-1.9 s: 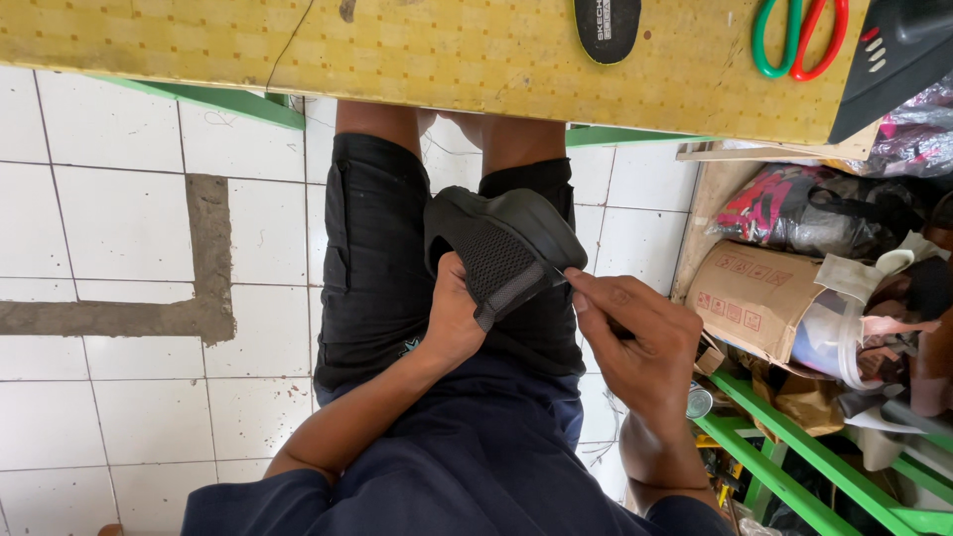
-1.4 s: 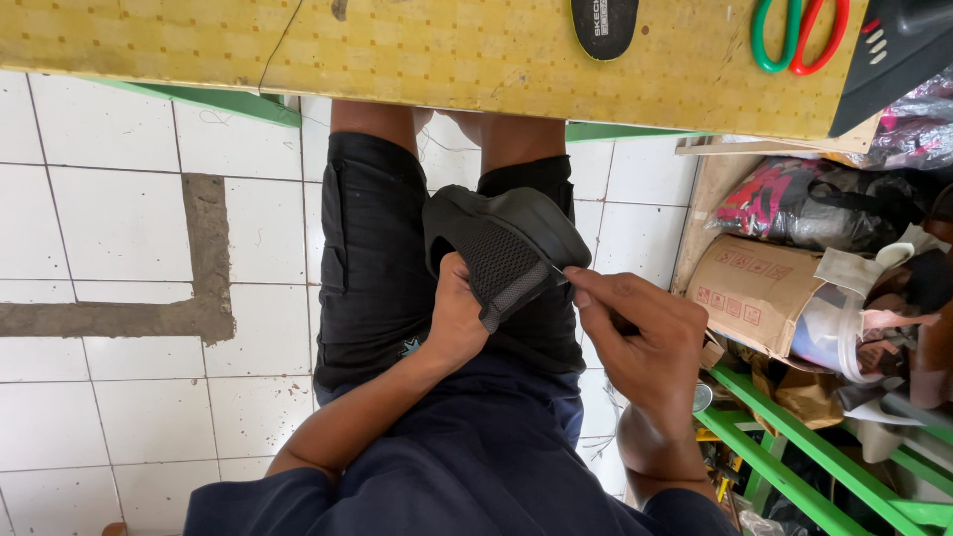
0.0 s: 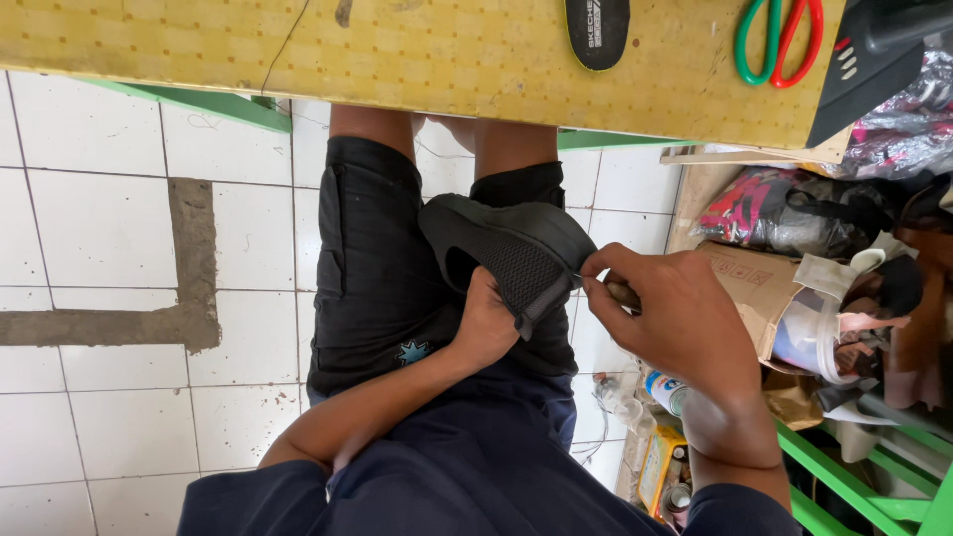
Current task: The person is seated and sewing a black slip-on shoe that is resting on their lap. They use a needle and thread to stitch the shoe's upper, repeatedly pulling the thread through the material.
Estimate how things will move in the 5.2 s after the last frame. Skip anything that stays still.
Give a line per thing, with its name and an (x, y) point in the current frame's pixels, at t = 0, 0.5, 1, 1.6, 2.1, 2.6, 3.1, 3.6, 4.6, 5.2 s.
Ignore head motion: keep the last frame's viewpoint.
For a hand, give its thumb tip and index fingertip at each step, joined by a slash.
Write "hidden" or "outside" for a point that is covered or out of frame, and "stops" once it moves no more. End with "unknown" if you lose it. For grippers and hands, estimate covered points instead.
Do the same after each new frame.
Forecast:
black slip-on shoe: (509, 256) (516, 261) (524, 232) (526, 223) (526, 219) (545, 210) (546, 214) (551, 211) (537, 219) (536, 177)
stitching awl with needle tip: (614, 292) (617, 293) (620, 252) hidden hidden hidden (641, 278) (656, 283) hidden hidden
thin dark sewing thread: hidden hidden hidden hidden hidden hidden (666, 225) (609, 241) (504, 271) (611, 272)
left hand: (547, 277)/(539, 297) (567, 282)/(562, 300) (551, 265)/(550, 277) (565, 240)/(560, 254) (563, 229)/(566, 250) (577, 223)/(575, 241) (560, 227)/(570, 228) (544, 201)/(514, 236) (535, 283)/(509, 310) (480, 170)/(485, 205)
right hand: (593, 283)/(588, 283) (590, 280)/(606, 289) (641, 247)/(644, 261) (637, 236)/(625, 240) (625, 234)/(625, 240) (643, 217)/(655, 209) (697, 224)/(686, 227) (663, 226)/(649, 240) (642, 213)/(626, 214) (618, 366)/(634, 374)

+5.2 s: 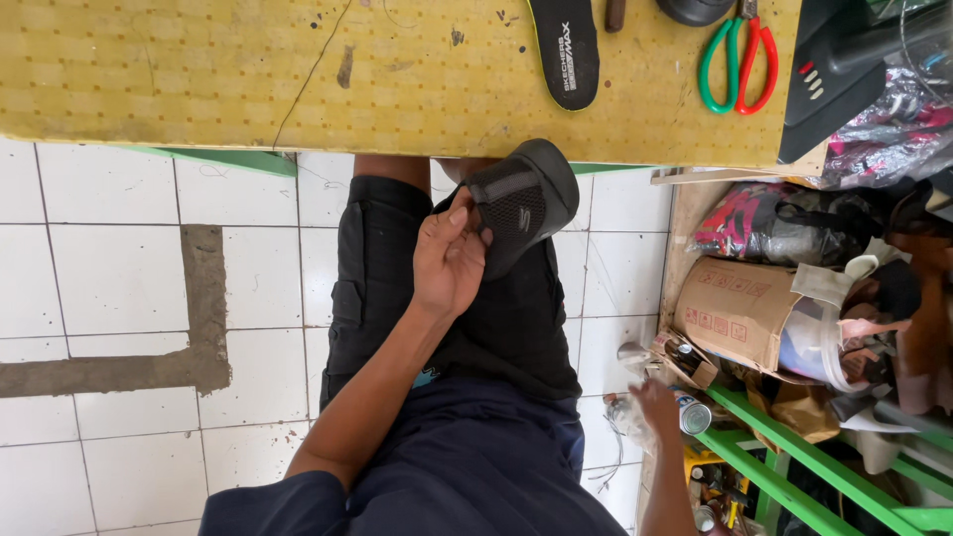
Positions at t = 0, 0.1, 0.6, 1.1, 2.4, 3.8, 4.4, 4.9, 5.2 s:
black slip-on shoe: (518, 205) (525, 202) (539, 200) (535, 202) (504, 221) (499, 260) (499, 266) (504, 269) (507, 269)
stitching awl with needle tip: hidden hidden hidden hidden hidden (584, 327) (591, 324) (601, 322) (617, 303)
thin dark sewing thread: (608, 290) (607, 298) (597, 294) (573, 282) (582, 268) hidden hidden hidden hidden
left hand: (467, 202)/(472, 234) (460, 199)/(451, 244) (537, 197)/(543, 183) (522, 190)/(546, 212) (515, 230)/(520, 241) (500, 280)/(458, 319) (515, 290)/(490, 326) (524, 293)/(490, 332) (545, 296)/(519, 330)
right hand: (622, 383)/(638, 391) (624, 468)/(635, 469) (595, 255)/(596, 216) (521, 331)/(530, 264) (519, 249)/(581, 288) (563, 312)/(558, 291) (572, 304)/(557, 282) (585, 301)/(567, 283) (601, 296)/(585, 288)

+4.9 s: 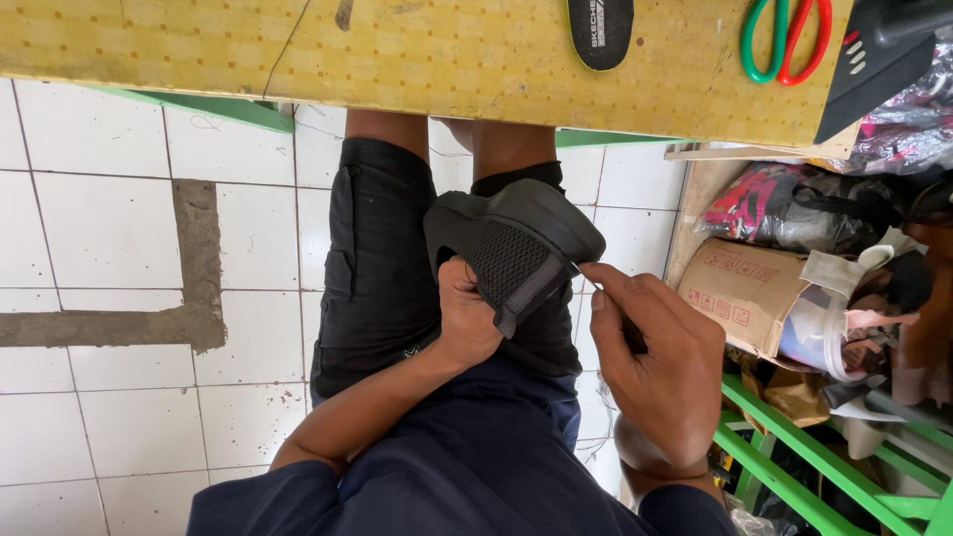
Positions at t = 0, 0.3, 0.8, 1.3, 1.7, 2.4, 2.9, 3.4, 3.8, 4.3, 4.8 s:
black slip-on shoe: (515, 250) (518, 251) (522, 245) (535, 203) (540, 183) (533, 191) (526, 195) (524, 202) (543, 185) (544, 174) (551, 184)
stitching awl with needle tip: (619, 316) (635, 294) (631, 277) (644, 211) (627, 178) (627, 199) hidden hidden hidden (612, 248) (652, 237)
left hand: (535, 278)/(496, 317) (557, 281)/(527, 317) (574, 279)/(544, 300) (550, 224)/(558, 223) (513, 178)/(516, 178) (519, 189)/(520, 193) (558, 214)/(555, 218) (556, 214)/(552, 237) (577, 182)/(582, 193) (552, 178)/(554, 196) (544, 185)/(538, 225)
right hand: (603, 291)/(584, 270) (619, 285)/(602, 276) (602, 269)/(616, 274) (630, 212)/(632, 210) (632, 181)/(646, 186) (621, 182)/(618, 204) (611, 193)/(613, 208) (625, 212)/(622, 222) (612, 176)/(638, 199) (663, 176)/(643, 184) (681, 169)/(657, 189)

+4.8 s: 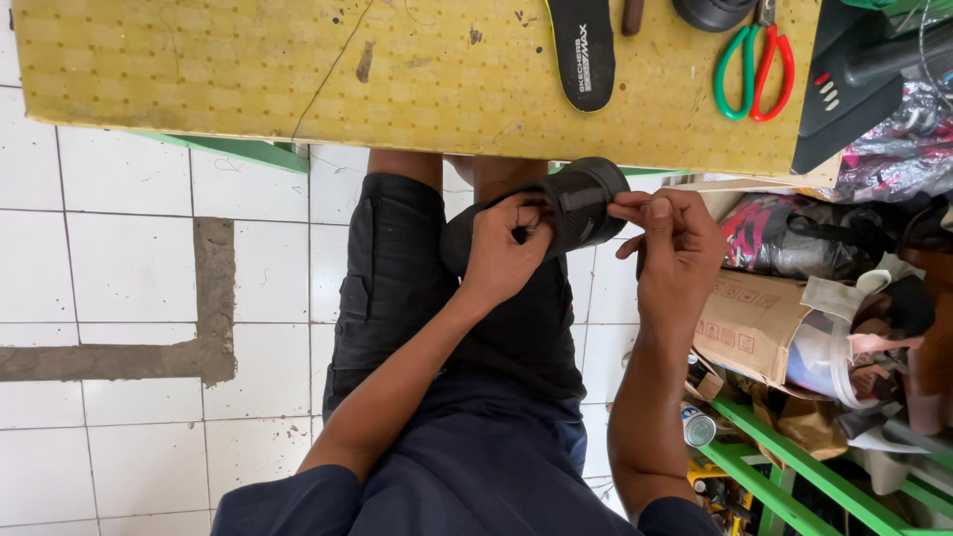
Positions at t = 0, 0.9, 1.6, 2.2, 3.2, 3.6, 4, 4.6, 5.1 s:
black slip-on shoe: (548, 211) (541, 213) (530, 197) (537, 203) (498, 225) (508, 236) (514, 233) (518, 231) (511, 226)
stitching awl with needle tip: (642, 256) (644, 245) (622, 295) hidden (579, 275) (588, 298) (608, 305) (606, 348) hidden
thin dark sewing thread: (625, 205) hidden (587, 236) hidden hidden (573, 261) (582, 263) (595, 266) (596, 245)
left hand: (542, 212)/(537, 248) (542, 231)/(541, 227) (515, 216)/(504, 241) (484, 193)/(488, 210) (506, 228)/(514, 251) (502, 237)/(505, 251) (514, 257)/(514, 263) (486, 244)/(512, 245) (494, 237)/(509, 240)
right hand: (663, 195)/(644, 213) (617, 212)/(621, 192) (623, 256)/(612, 276) (603, 314)/(614, 289) (551, 230)/(554, 224) (588, 280)/(587, 291) (558, 293)/(558, 275) (640, 316)/(641, 335) (523, 264)/(565, 290)

